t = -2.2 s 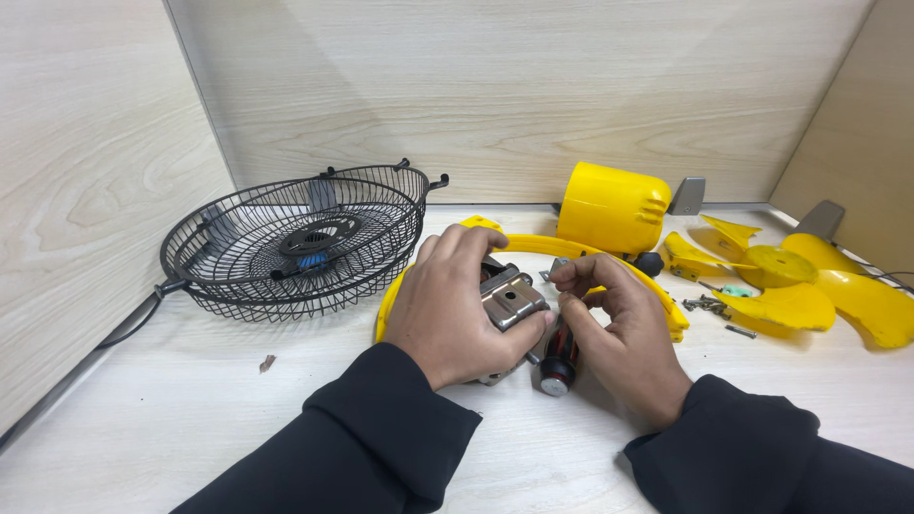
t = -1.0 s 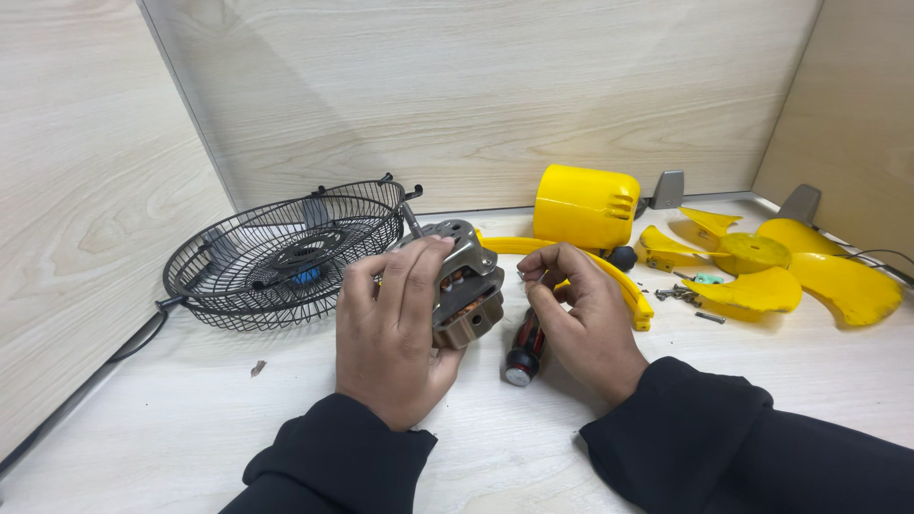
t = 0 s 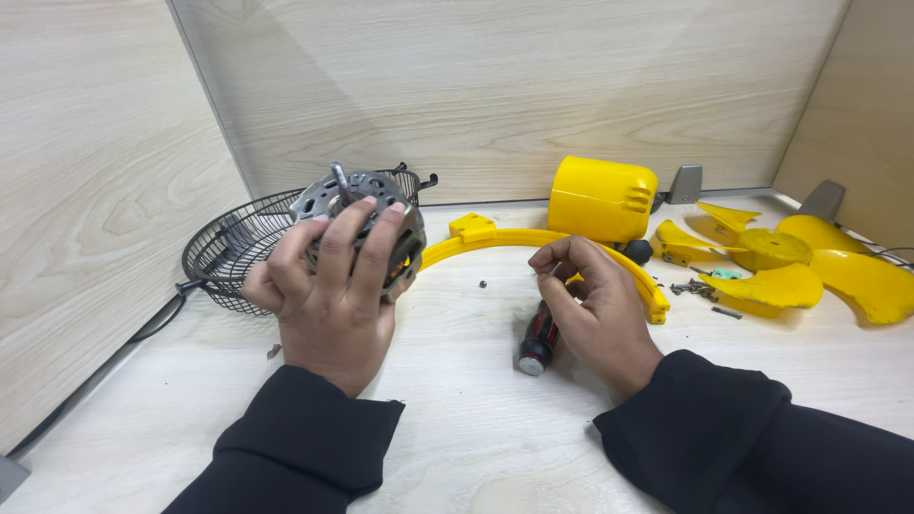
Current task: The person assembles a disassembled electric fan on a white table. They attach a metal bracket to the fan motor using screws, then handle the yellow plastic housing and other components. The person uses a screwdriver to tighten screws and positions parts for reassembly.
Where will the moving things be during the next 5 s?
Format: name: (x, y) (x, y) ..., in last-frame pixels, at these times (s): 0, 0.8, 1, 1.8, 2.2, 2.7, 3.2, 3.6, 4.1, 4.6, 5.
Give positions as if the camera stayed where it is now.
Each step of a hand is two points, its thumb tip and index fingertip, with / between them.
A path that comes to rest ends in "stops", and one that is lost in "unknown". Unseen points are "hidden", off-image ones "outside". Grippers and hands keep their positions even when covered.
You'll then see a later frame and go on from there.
metal fan motor: (360, 236) (587, 222) (666, 201) outside (896, 271) (841, 268) stops
red and black screwdriver: (540, 337) (540, 337) (540, 337) (540, 337) (557, 301) (550, 262) (587, 264) (630, 219) (567, 291) (528, 310) (528, 310)
yellow plastic motor housing: (603, 200) (603, 200) (603, 200) (603, 200) (603, 200) (603, 200) (603, 200) (603, 200) (603, 200) (583, 198) (596, 183)
black wire fan grille: (264, 246) (264, 246) (264, 246) (264, 246) (264, 246) (264, 246) (264, 246) (264, 246) (308, 241) (294, 242) (294, 242)
left hand: (391, 276)/(395, 217) (571, 283)/(617, 267) (568, 281)/(631, 251) (550, 273)/(538, 273) (579, 306)/(546, 299) (560, 295)/(539, 279) (584, 313)/(571, 263) (529, 274)/(512, 241) (460, 256)/(423, 212) (461, 278)/(442, 204) (468, 287)/(455, 220)
right hand: (541, 278)/(537, 269) (626, 216)/(575, 226) (675, 210)/(651, 201) (902, 261)/outside (876, 274)/outside (761, 268)/(883, 194) (591, 281)/(573, 292) (628, 251)/(649, 247) (578, 325)/(581, 283) (586, 231)/(608, 173) (592, 234)/(653, 156)

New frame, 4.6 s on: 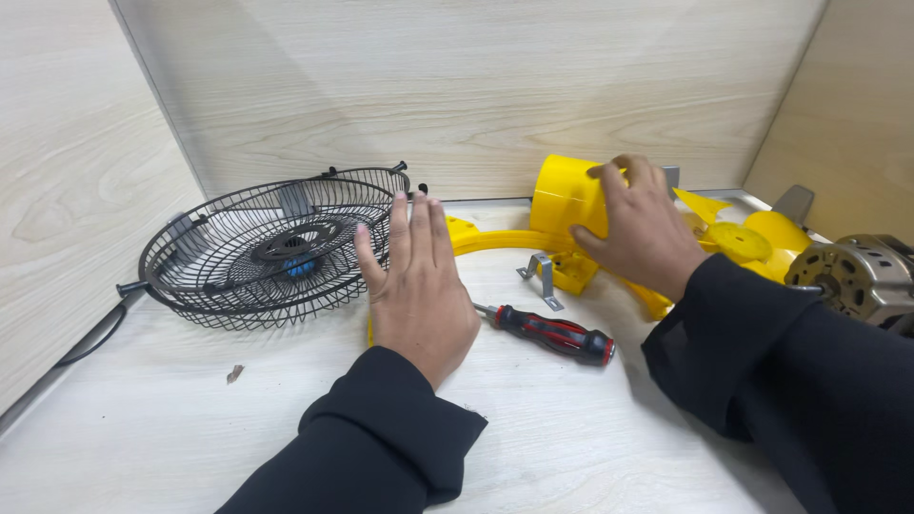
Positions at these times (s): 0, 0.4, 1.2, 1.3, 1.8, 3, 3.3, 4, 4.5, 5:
small metal bracket: (543, 276) (543, 276) (543, 276) (543, 276) (543, 276) (543, 276) (543, 276) (543, 276) (522, 284) (506, 291)
yellow plastic motor housing: (576, 200) (587, 185) (463, 213) (449, 204) (440, 196) (452, 198) (454, 196) (439, 193) (519, 207) (468, 199)
yellow fan blade: (738, 244) (738, 244) (738, 244) (738, 244) (738, 244) (747, 226) (737, 231) (693, 245) (727, 253) (727, 253)
left hand: (448, 281)/(428, 201) (454, 291)/(441, 219) (493, 274)/(497, 213) (482, 268)/(503, 212) (463, 285)/(505, 212) (465, 277)/(510, 208) (463, 279)/(512, 208) (450, 279)/(487, 202) (505, 297)/(578, 256) (463, 275)/(519, 219)
right hand: (573, 233)/(597, 174) (579, 236)/(640, 159) (518, 310)/(544, 209) (537, 345)/(541, 262) (541, 325)/(537, 284) (675, 256)/(700, 221) (685, 255)/(721, 222) (702, 242)/(712, 192) (604, 219)/(574, 213) (537, 297)/(539, 283)

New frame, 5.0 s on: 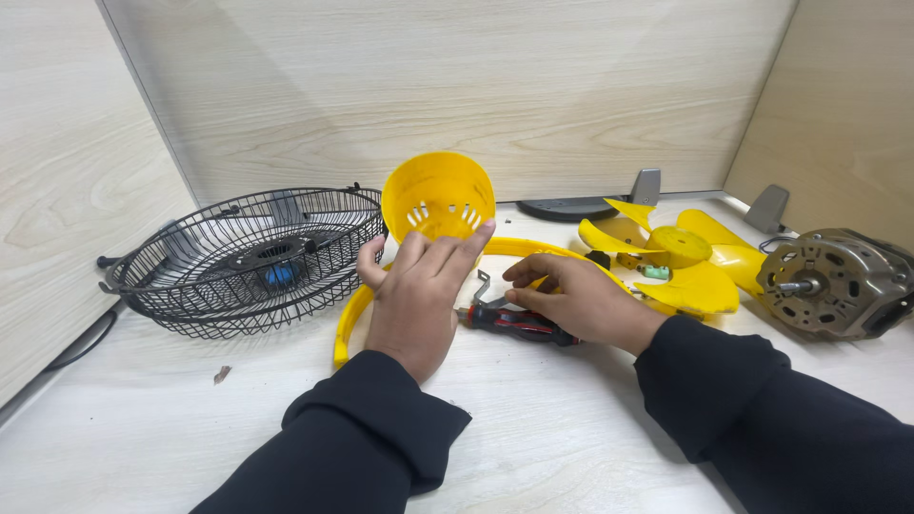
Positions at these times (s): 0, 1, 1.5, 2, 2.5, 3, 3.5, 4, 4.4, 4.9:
metal fan motor: (834, 284) (834, 284) (834, 284) (824, 274) (779, 223) (549, 252) (521, 260) (527, 277) (464, 274) (477, 273)
small metal bracket: (484, 293) (815, 209) outside outside outside (651, 208) (611, 208) (569, 208) hidden hidden
yellow plastic motor housing: (438, 204) (441, 230) (433, 227) (426, 215) (475, 251) (453, 214) stops
left hand: (441, 278)/(491, 222) (465, 292)/(468, 228) (463, 282)/(472, 238) (440, 296)/(454, 246) (477, 290)/(474, 243) (493, 234)/(543, 272) (502, 260)/(500, 244) (488, 266)/(490, 263) (400, 278)/(447, 267) (418, 268)/(454, 253)
right hand: (516, 298)/(518, 285) (814, 181)/(804, 174) outside (779, 249)/(877, 261) (713, 265)/(807, 196) (554, 308)/(548, 250) (568, 318)/(565, 220) (597, 208)/(579, 165) (535, 333)/(520, 308) (504, 360)/(482, 307)

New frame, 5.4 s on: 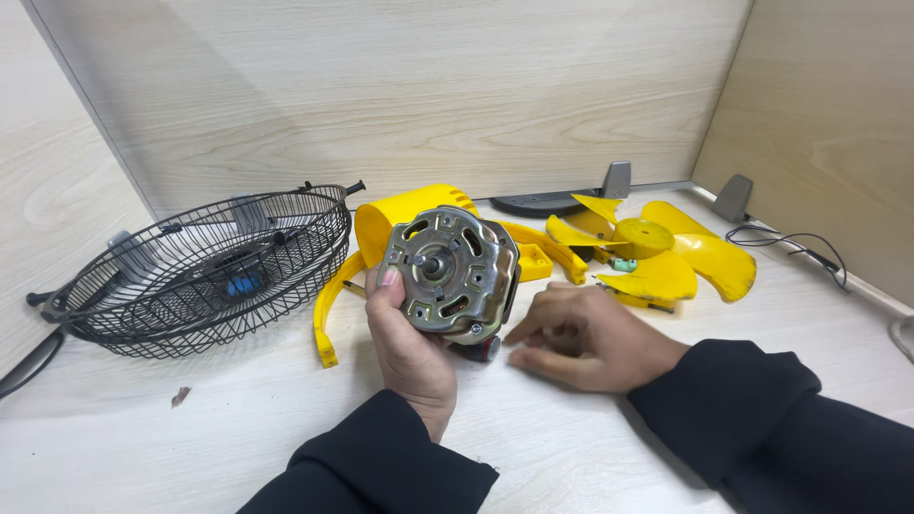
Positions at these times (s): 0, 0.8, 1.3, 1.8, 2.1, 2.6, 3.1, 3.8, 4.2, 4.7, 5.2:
metal fan motor: (448, 276) (516, 288) (522, 299) (524, 301) (519, 294) (517, 292) (534, 283) (537, 280) (536, 280) (525, 283) (451, 247)
small metal bracket: hidden hidden (596, 250) (572, 241) (554, 233) hidden hidden hidden hidden hidden (551, 245)
left hand: (384, 275)/(417, 253) (478, 284)/(447, 253) (517, 291)/(462, 261) (531, 299)/(465, 262) (528, 294)/(459, 259) (546, 302)/(454, 247) (574, 318)/(475, 256) (563, 316)/(455, 260) (563, 308)/(519, 264) (554, 304)/(502, 261) (468, 252)/(437, 230)
right hand: (525, 356)/(511, 339) (505, 350)/(500, 302) (567, 248)/(569, 234) (610, 231)/(542, 235) (553, 326)/(534, 238) (514, 378)/(533, 243) (526, 338)/(557, 237) (516, 333)/(555, 233) (517, 333)/(558, 224) (520, 340)/(559, 221) (536, 421)/(547, 244)

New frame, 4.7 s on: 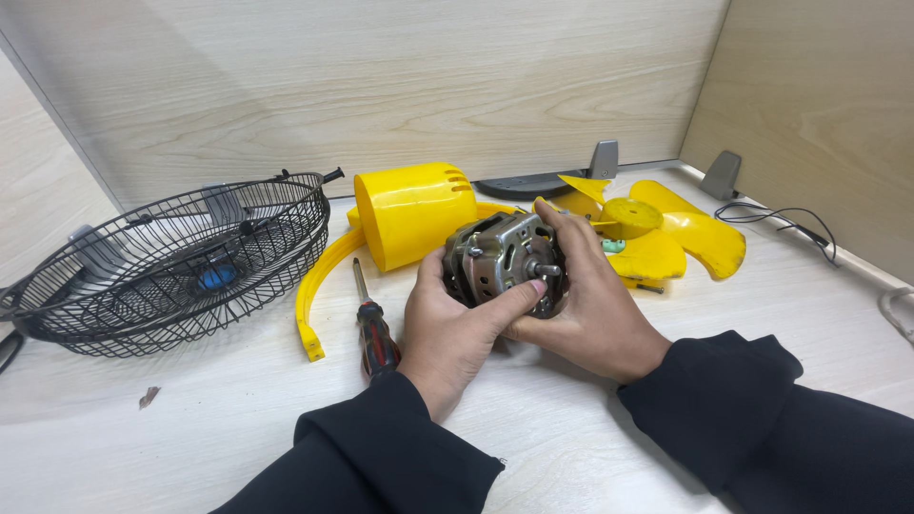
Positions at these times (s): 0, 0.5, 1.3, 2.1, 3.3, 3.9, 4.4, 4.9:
metal fan motor: (507, 266) (430, 229) (460, 242) (481, 259) (495, 259) (497, 250) (494, 257) (489, 255)
small metal bracket: hidden (533, 227) (547, 231) (557, 224) (522, 220) (550, 199) (540, 193) (514, 231)
left hand: (537, 286)/(484, 245) (448, 235)/(416, 215) (480, 252)/(449, 231) (501, 264)/(479, 245) (537, 320)/(429, 224) (519, 310)/(446, 218) (532, 312)/(456, 234) (526, 312)/(463, 224)
right hand: (504, 325)/(541, 202) (523, 406)/(530, 227) (494, 330)/(521, 239) (588, 208)/(578, 186) (538, 251)/(535, 214) (560, 229)/(560, 202) (562, 220)/(554, 191) (543, 243)/(529, 217)

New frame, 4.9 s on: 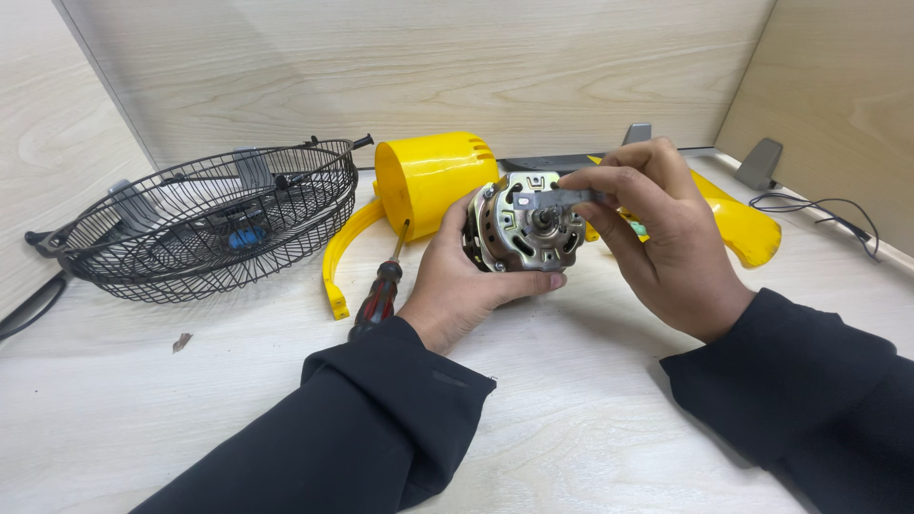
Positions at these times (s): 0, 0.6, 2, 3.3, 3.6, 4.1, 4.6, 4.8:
small metal bracket: (554, 198) (539, 218) (527, 223) (539, 218) (540, 217) (541, 217) (570, 260) (569, 259)
left hand: (560, 281)/(497, 193) (558, 280)/(501, 194) (483, 214)/(504, 192) (498, 222)/(497, 197) (500, 223)/(495, 198) (499, 224)/(495, 199) (536, 263)/(480, 180) (536, 263)/(478, 181)
right hand: (582, 211)/(571, 184) (566, 229)/(551, 200) (562, 235)/(530, 204) (582, 231)/(570, 209) (582, 232)/(572, 212) (582, 235)/(570, 218) stops

